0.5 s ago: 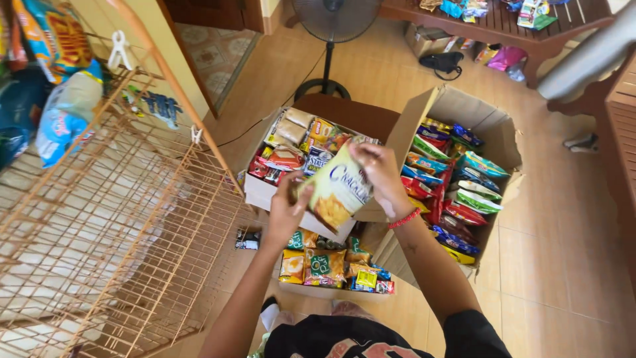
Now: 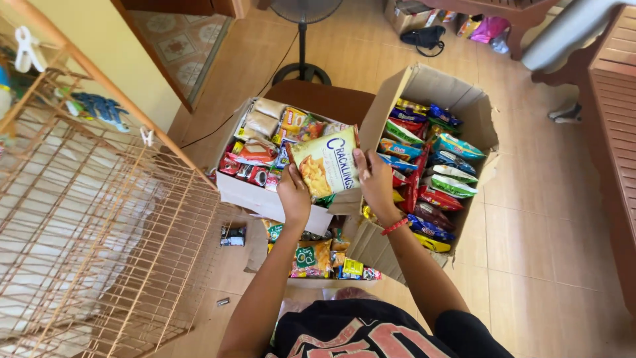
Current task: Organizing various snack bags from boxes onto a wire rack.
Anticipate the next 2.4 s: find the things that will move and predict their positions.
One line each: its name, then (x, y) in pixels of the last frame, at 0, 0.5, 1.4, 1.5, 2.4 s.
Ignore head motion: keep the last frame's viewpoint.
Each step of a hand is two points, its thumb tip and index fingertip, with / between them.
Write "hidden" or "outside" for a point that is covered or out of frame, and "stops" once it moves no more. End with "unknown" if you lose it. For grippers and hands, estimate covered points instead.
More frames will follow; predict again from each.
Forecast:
pale yellow Cracklings snack bag: (326, 165) (349, 166) (421, 110) (420, 115) (406, 119)
left hand: (294, 165)/(300, 174) (318, 165)/(318, 170) (392, 158)/(398, 139) stops
right hand: (356, 152)/(357, 165) (381, 153)/(389, 162) (429, 122)/(423, 99) (430, 122)/(420, 101) (409, 133)/(406, 104)

